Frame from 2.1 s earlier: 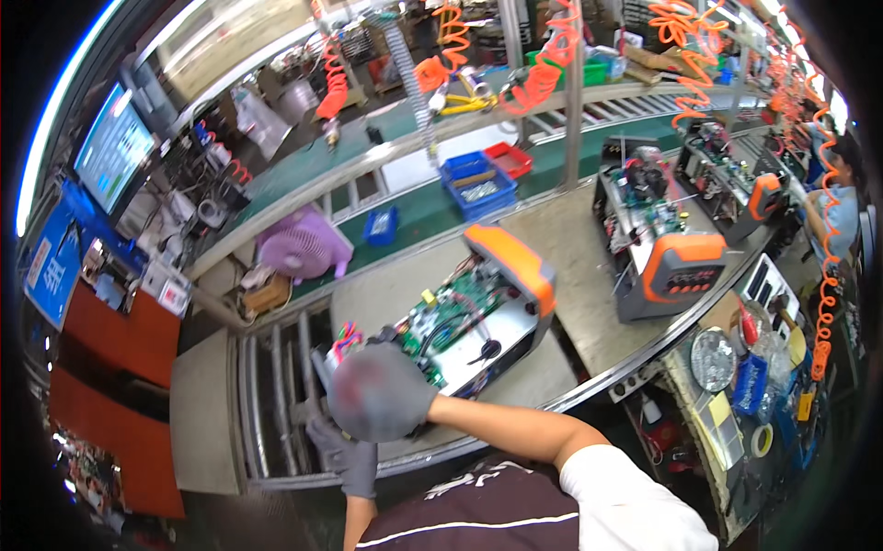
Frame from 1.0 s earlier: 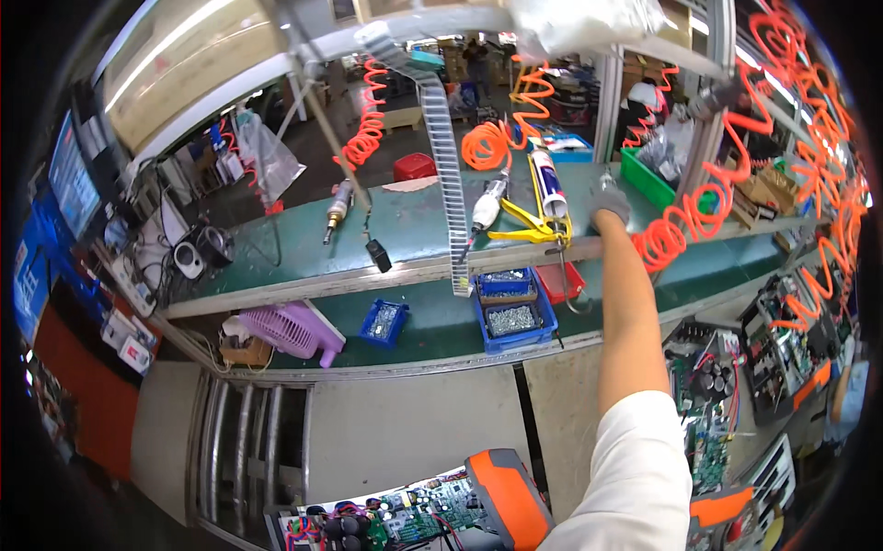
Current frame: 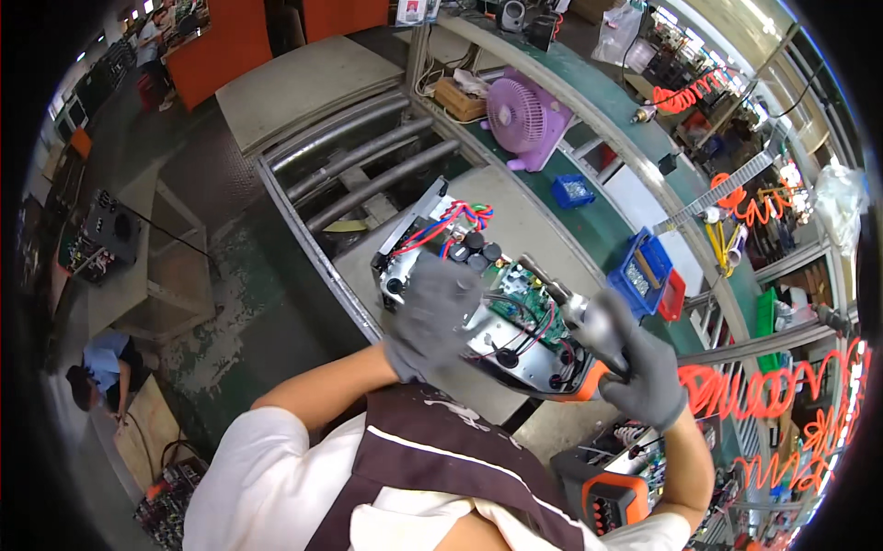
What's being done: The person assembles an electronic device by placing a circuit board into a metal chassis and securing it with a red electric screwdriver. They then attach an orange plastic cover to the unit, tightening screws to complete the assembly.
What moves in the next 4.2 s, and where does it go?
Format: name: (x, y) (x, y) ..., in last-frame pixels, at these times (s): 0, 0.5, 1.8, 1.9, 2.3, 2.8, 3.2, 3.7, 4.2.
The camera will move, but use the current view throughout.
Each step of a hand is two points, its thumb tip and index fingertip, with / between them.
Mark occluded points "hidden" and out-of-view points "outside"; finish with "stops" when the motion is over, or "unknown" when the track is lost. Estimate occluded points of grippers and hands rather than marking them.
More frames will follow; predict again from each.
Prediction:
silver and black pneumatic screwdriver: (586, 320) (498, 261) (524, 248) (531, 239) (501, 259) (511, 280) (503, 277) (497, 274) (499, 269)
left hand: (487, 320)/(487, 281) (397, 260)/(375, 208) (400, 268)/(344, 227) (409, 283)/(343, 244) (441, 278)/(367, 255) (422, 270)/(363, 254) (420, 272)/(361, 256) (409, 268)/(360, 241) (401, 255)/(379, 223)
right hand: (613, 375)/(611, 299) (492, 322)/(472, 257) (512, 321)/(491, 255) (519, 316)/(500, 247) (508, 311)/(489, 247) (500, 318)/(474, 257) (494, 318)/(476, 258) (487, 323)/(468, 254) (488, 312)/(463, 255)

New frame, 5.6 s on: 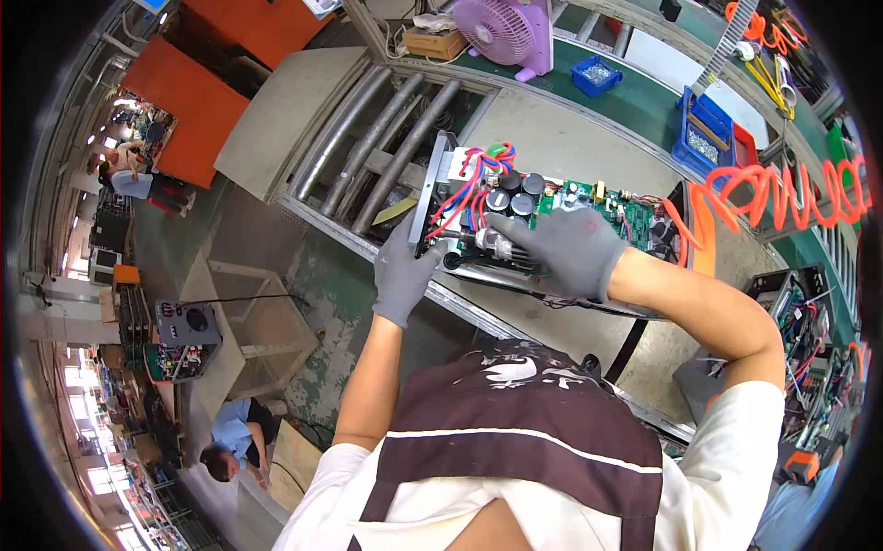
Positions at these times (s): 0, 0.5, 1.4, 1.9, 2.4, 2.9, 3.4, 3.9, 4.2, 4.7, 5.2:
open electronic unit with orange and gray front panel: (559, 227) (557, 228) (553, 233) (550, 249) (563, 241) (575, 236) (578, 232) (566, 232) (573, 232) (578, 238) (567, 248)
silver and black pneumatic screwdriver: (505, 247) (501, 256) (666, 215) (817, 139) (816, 162) (823, 139) (823, 139) (823, 139) (823, 139) hidden hidden
left hand: (443, 247)/(421, 215) (439, 254)/(406, 202) (426, 234)/(425, 208) (414, 240)/(409, 224) (428, 238)/(426, 216) (467, 201)/(464, 203) (485, 221)/(479, 187) (473, 215)/(478, 199) (471, 217)/(478, 200) (472, 207)/(478, 178) (458, 208)/(461, 200)
right hand: (554, 265)/(498, 217) (550, 282)/(493, 227) (658, 290)/(643, 195) (808, 139)/(808, 134) (811, 136)/(815, 124) (707, 265)/(711, 233) (505, 155)/(517, 144) (500, 155)/(501, 155) (501, 154)/(511, 155) (515, 181)/(519, 163) (665, 309)/(700, 320)

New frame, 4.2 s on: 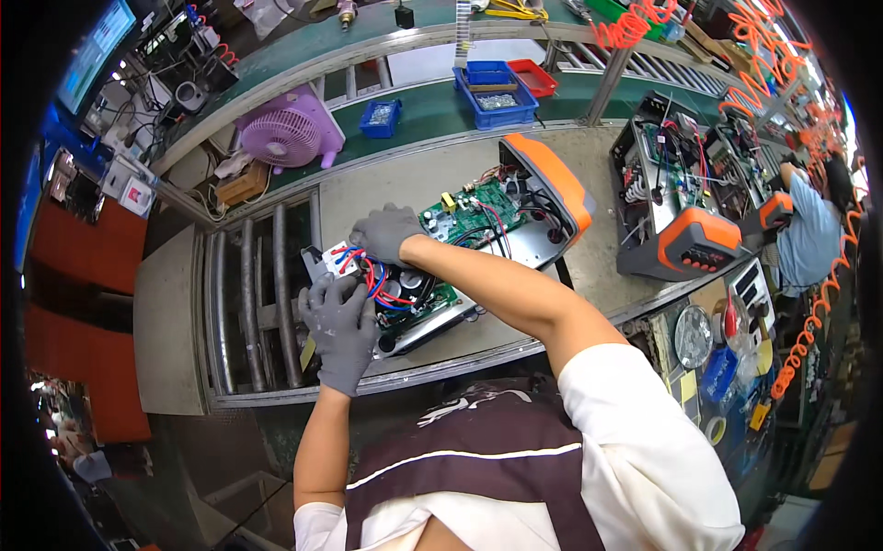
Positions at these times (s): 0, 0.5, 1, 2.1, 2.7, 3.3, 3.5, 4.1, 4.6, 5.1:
open electronic unit with orange and gray front panel: (455, 251) (463, 251) (461, 266) (440, 246) (468, 233) (462, 244) (456, 236) stops
red glue bottle with long nozzle: (730, 320) (730, 320) (730, 320) (735, 319) (758, 328) (580, 281) (493, 278) (417, 286) (416, 285) (414, 272)
left hand: (372, 304)/(367, 286) (367, 296)/(354, 270) (358, 305)/(355, 297) (340, 296)/(319, 265) (382, 285)/(355, 257) (385, 357)/(340, 292) (390, 357)/(354, 299) stops
right hand: (356, 238)/(364, 232) (382, 249)/(375, 233) (570, 240)/(602, 221) (719, 323)/(724, 316) (741, 321)/(740, 317) (588, 300)/(596, 256) (506, 299)/(515, 264) (440, 318)/(458, 295) (431, 321)/(450, 299) (434, 306)/(450, 288)

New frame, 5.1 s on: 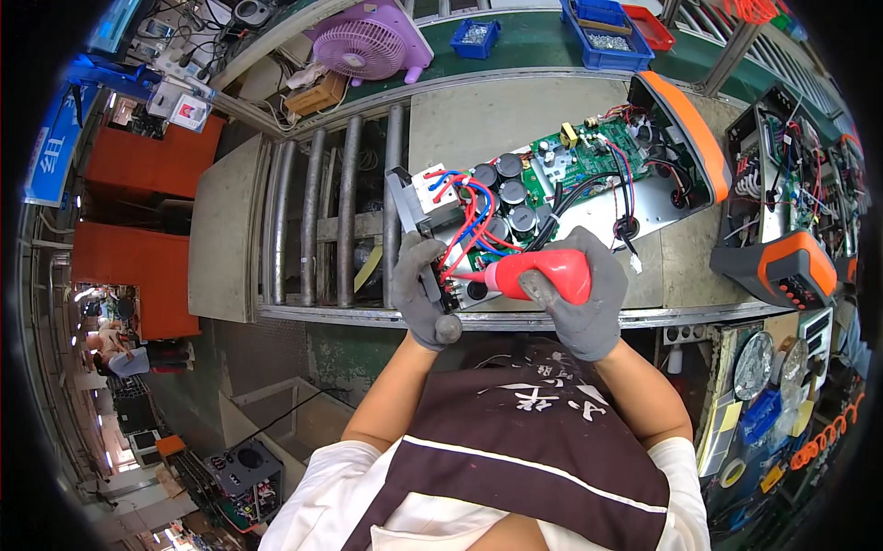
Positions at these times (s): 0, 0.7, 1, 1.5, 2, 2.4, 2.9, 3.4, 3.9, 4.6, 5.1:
open electronic unit with orange and gray front panel: (560, 190) (558, 194) (541, 203) (523, 204) (518, 206) (522, 209) (554, 204) (571, 200) stops
red glue bottle with long nozzle: (535, 275) (534, 275) (558, 268) (500, 318) (496, 328) (489, 340) (676, 312) (652, 262) (616, 241) (609, 237) (619, 244)
left hand: (463, 327)/(437, 250) (459, 326)/(433, 248) (462, 333)/(437, 242) (480, 331)/(449, 242) (468, 334)/(448, 242) (460, 337)/(447, 243) (467, 316)/(439, 242) (453, 305)/(427, 246) (437, 302)/(409, 246) stops
right hand: (524, 275)/(548, 257) (516, 275)/(547, 254) (544, 270)/(570, 239) (509, 332)/(495, 306) (503, 344)/(490, 315) (501, 368)/(486, 342) (698, 319)/(685, 294) (642, 262)/(671, 249) (607, 241)/(631, 229) (601, 237)/(624, 224) (611, 242)/(633, 234)

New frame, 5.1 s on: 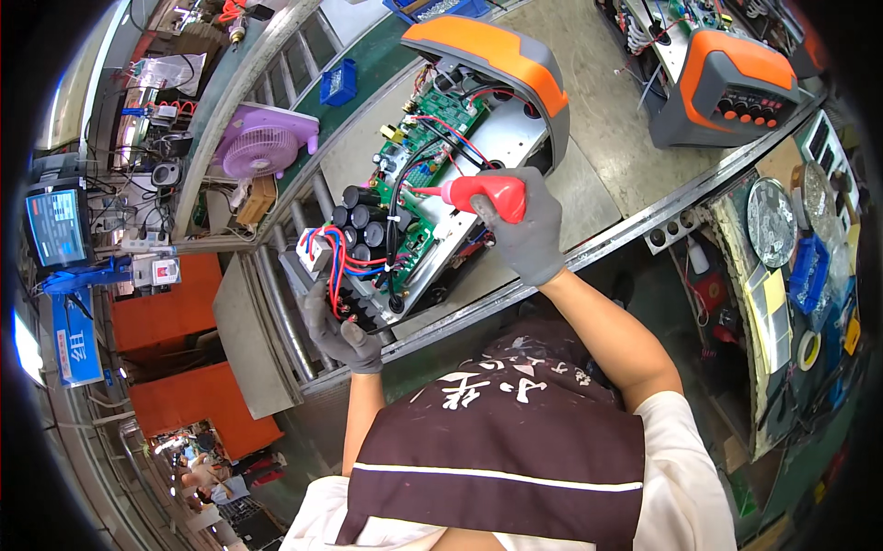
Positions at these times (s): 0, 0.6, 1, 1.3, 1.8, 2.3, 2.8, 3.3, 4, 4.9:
open electronic unit with orange and gray front panel: (425, 179) (427, 175) (390, 196) (364, 217) (346, 220) (347, 223) (348, 224) (377, 210) (402, 188) (405, 189)
red glue bottle with long nozzle: (484, 196) (426, 245) (478, 207) (359, 141) (359, 143) (353, 132) (342, 184) (557, 111) (509, 191) (493, 201)
left hand: (349, 327)/(317, 294) (350, 323)/(322, 297) (360, 316)/(333, 297) (386, 306)/(356, 294) (384, 310)/(362, 299) (385, 311)/(363, 299) (389, 309)/(358, 298) (371, 310)/(349, 297) (359, 309)/(338, 295) (358, 309)/(337, 295)
right hand: (472, 200)/(495, 176) (445, 264)/(431, 250) (464, 219)/(470, 182) (347, 146)/(343, 106) (347, 152)/(349, 123) (339, 140)/(341, 111) (346, 188)/(321, 171) (557, 108)/(565, 87) (501, 197)/(516, 166) (504, 207)/(498, 185)

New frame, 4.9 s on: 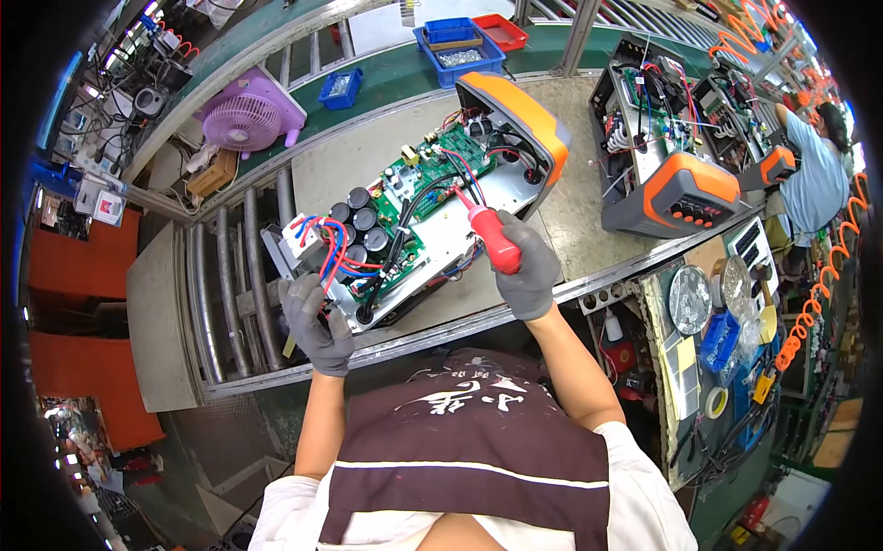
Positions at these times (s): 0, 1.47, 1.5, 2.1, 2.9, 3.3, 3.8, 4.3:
open electronic unit with orange and gray front panel: (419, 207) (425, 209) (426, 208) (428, 202) (425, 201) (425, 202) (417, 201) (434, 194)
red glue bottle with long nozzle: (493, 238) (524, 214) (525, 214) (528, 212) (541, 209) (538, 206) (539, 204) (578, 179)
left hand: (340, 308)/(321, 289) (325, 309)/(315, 290) (325, 309)/(315, 290) (326, 309)/(316, 288) (330, 311)/(313, 291) (331, 311)/(313, 291) (330, 313)/(313, 294) (365, 266)/(351, 252)
right hand: (495, 246)/(506, 226) (526, 210)/(539, 209) (525, 211)/(539, 209) (524, 210)/(541, 207) (536, 205)/(555, 204) (535, 203)/(554, 202) (533, 202)/(551, 200) (592, 182)/(582, 167)

